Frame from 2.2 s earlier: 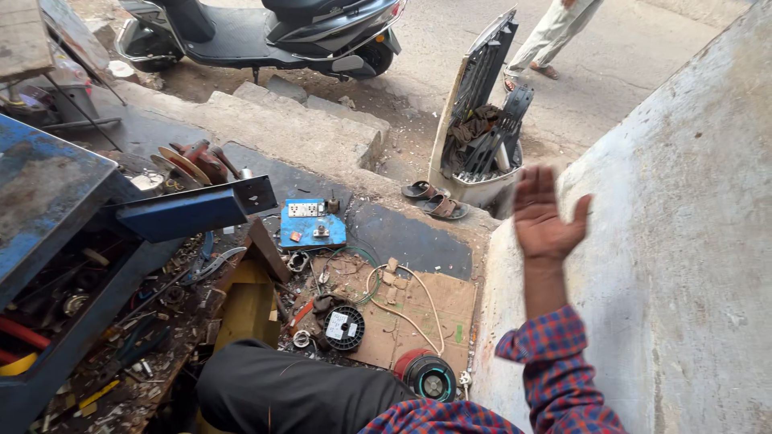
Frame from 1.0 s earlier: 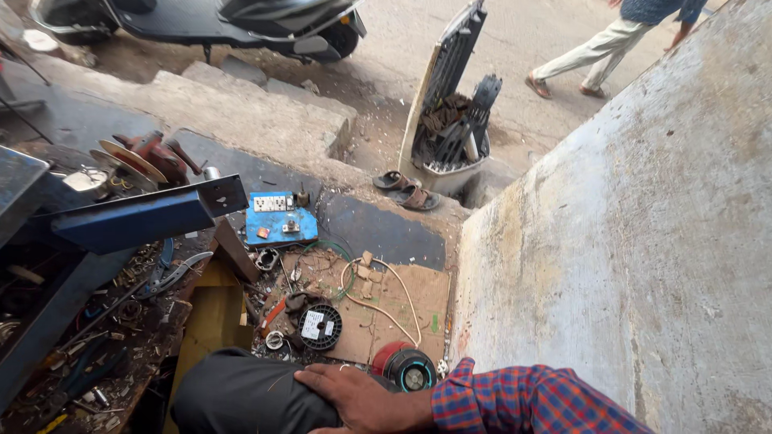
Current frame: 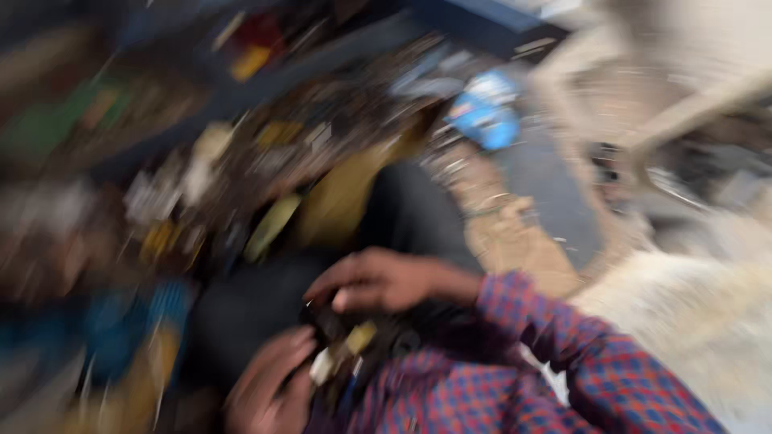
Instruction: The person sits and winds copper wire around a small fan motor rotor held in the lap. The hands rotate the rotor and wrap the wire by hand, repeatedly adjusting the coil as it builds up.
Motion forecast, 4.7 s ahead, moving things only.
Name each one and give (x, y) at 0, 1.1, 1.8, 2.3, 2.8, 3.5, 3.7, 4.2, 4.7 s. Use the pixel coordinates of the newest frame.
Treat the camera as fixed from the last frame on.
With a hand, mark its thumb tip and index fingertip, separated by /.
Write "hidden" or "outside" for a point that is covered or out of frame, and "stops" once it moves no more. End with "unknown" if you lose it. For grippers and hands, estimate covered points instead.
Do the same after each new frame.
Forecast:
small fan motor rotor with steel shaft: (341, 352) (339, 348) (342, 346) (333, 355) (346, 346) (342, 347) (354, 336) (341, 346) (350, 337)
thin copper wire: hidden (360, 360) (328, 319) (358, 357) (364, 383) (339, 334) (339, 281) (328, 289) (328, 311)
left hand: (315, 356)/(313, 347) (357, 376)/(347, 366) (352, 371)/(345, 374) (347, 367)/(342, 364) (346, 347)/(342, 331) (350, 372)/(346, 371) (345, 312)/(330, 313) (318, 326)/(309, 335) (343, 369)/(337, 375)
right hand: (344, 306)/(321, 296) (369, 374)/(357, 363) (361, 310)/(349, 303) (383, 356)/(363, 352) (407, 368)/(394, 363) (356, 331)/(359, 320) (365, 280)/(361, 272) (357, 267)/(350, 264) (347, 301)/(342, 293)

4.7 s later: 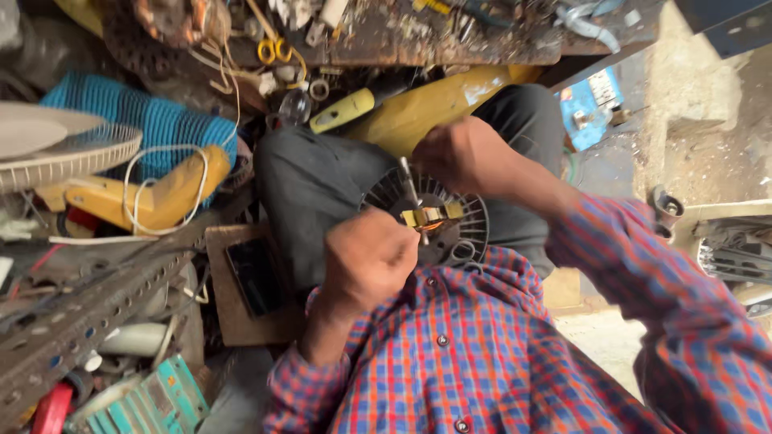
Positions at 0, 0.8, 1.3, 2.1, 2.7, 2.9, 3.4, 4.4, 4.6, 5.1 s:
thin copper wire: (417, 184) (456, 172) (439, 160) (430, 254) (428, 258) (414, 191) (423, 224) (437, 233) (418, 219) (425, 255)
left hand: (408, 240)/(400, 242) (440, 189)/(425, 180) (427, 195)/(411, 189) (423, 189)/(417, 183) (422, 189)/(417, 184) (410, 241)/(404, 238) (422, 230)/(418, 233) (434, 180)/(426, 173) (423, 237)/(418, 239) (411, 199)/(401, 199)
right hand: (437, 184)/(435, 175) (474, 192)/(466, 182) (459, 158)/(453, 150) (478, 267)/(482, 258) (478, 275)/(472, 264) (424, 189)/(415, 181) (444, 239)/(432, 229) (481, 244)/(479, 236) (437, 229)/(422, 217) (447, 276)/(444, 265)

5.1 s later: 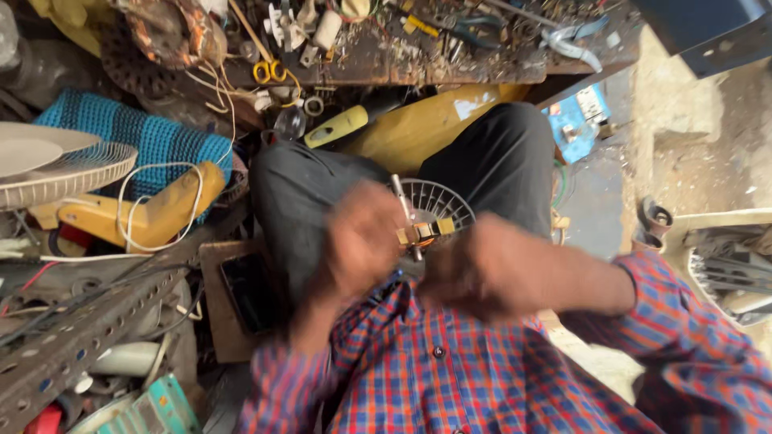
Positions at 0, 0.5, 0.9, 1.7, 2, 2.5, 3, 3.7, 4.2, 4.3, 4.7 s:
thin copper wire: (417, 270) (421, 266) (417, 185) (465, 200) (453, 164) (440, 235) (404, 213) (436, 233) (444, 185) (438, 212) (421, 210)
left hand: (403, 215)/(394, 215) (418, 196)/(414, 190) (410, 215)/(395, 221) (450, 233)/(451, 229) (402, 179)/(403, 174) (403, 190)/(406, 184) (408, 268)/(407, 261) (396, 213)/(386, 207) (420, 203)/(403, 203) (420, 200)/(403, 200) (417, 263)/(408, 257)
right hand: (439, 292)/(436, 281) (466, 284)/(456, 271) (436, 180)/(432, 174) (480, 178)/(475, 170) (501, 144)/(500, 139) (473, 275)/(460, 261) (416, 208)/(418, 201) (472, 242)/(464, 232) (461, 179)/(460, 174) (458, 216)/(453, 209) (436, 177)/(442, 168)

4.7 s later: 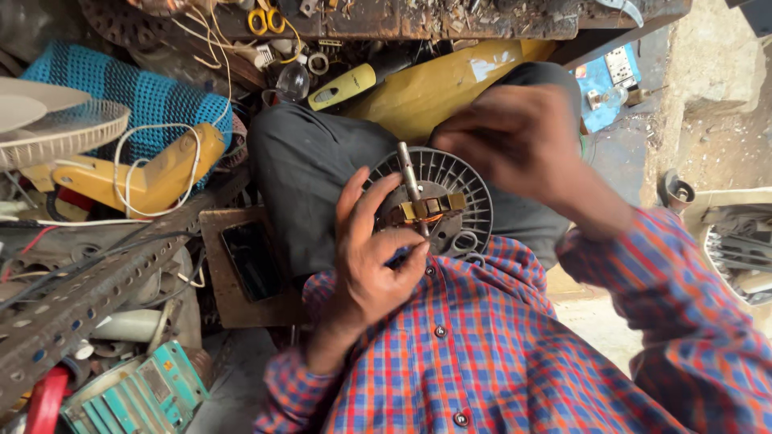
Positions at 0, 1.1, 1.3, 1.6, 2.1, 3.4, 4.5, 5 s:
thin copper wire: (431, 183) (459, 163) (426, 250) (438, 149) (416, 175) (452, 149) (418, 158) (413, 180)
left hand: (424, 240)/(414, 233) (443, 175)/(431, 163) (428, 203)/(426, 193) (431, 187)/(416, 183) (412, 218)/(398, 217) (436, 178)/(417, 172) (416, 193)/(404, 194) (410, 219)/(400, 226)
right hand: (449, 146)/(457, 136) (480, 187)/(470, 181) (463, 268)/(445, 251) (454, 163)/(451, 157) (438, 160)/(438, 154) (459, 161)/(450, 151) (440, 150)/(441, 145) (432, 177)/(422, 167)

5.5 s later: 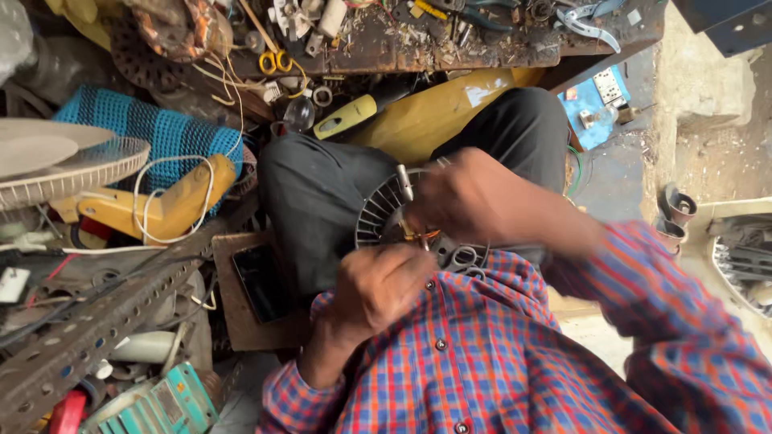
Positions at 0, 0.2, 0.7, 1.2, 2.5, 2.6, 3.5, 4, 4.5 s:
thin copper wire: (415, 227) (433, 171) (413, 192) (413, 211) (414, 182) (449, 169) (419, 235) (428, 260) (435, 240)
left hand: (420, 246)/(412, 246) (426, 198)/(409, 198) (408, 227)/(400, 229) (417, 250)/(407, 256) (413, 215)/(401, 215) (436, 193)/(422, 187) (415, 245)/(411, 244) (425, 215)/(421, 208) (437, 178)/(426, 171)
right hand: (438, 235)/(420, 227) (442, 169)/(439, 163) (434, 178)/(427, 174) (434, 219)/(412, 211) (435, 173)/(434, 167) (462, 185)/(456, 178) (439, 242)/(428, 230) (463, 280)/(449, 269) (475, 251)/(476, 244)

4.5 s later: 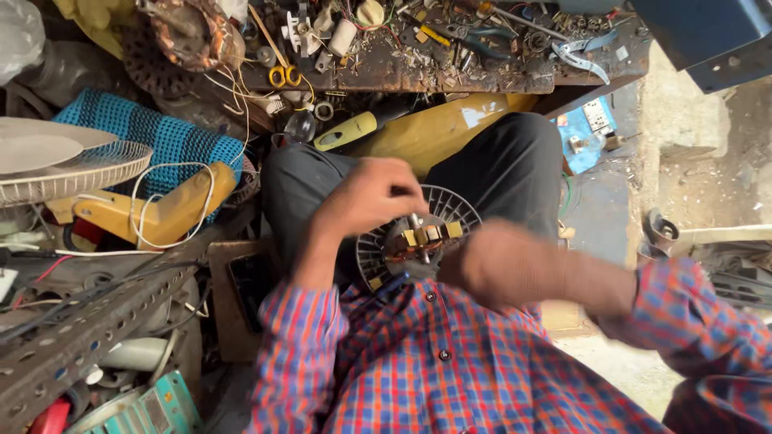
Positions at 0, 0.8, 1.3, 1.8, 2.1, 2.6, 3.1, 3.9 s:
thin copper wire: (434, 253) (415, 225) (425, 263) (427, 271) (413, 193) (411, 214) (425, 252) (428, 183)
left hand: (439, 193)/(429, 186) (413, 266)/(412, 263) (429, 254)/(427, 247) (427, 205)/(420, 199) (410, 226)/(402, 224) (411, 255)/(403, 263) (420, 262)/(415, 253) (419, 214)/(403, 210)
right hand: (472, 266)/(473, 259) (425, 231)/(426, 222) (450, 278)/(437, 272) (466, 286)/(452, 277) (431, 190)/(431, 183) (429, 213)/(419, 204) (441, 259)/(438, 251) (444, 187)/(444, 180)

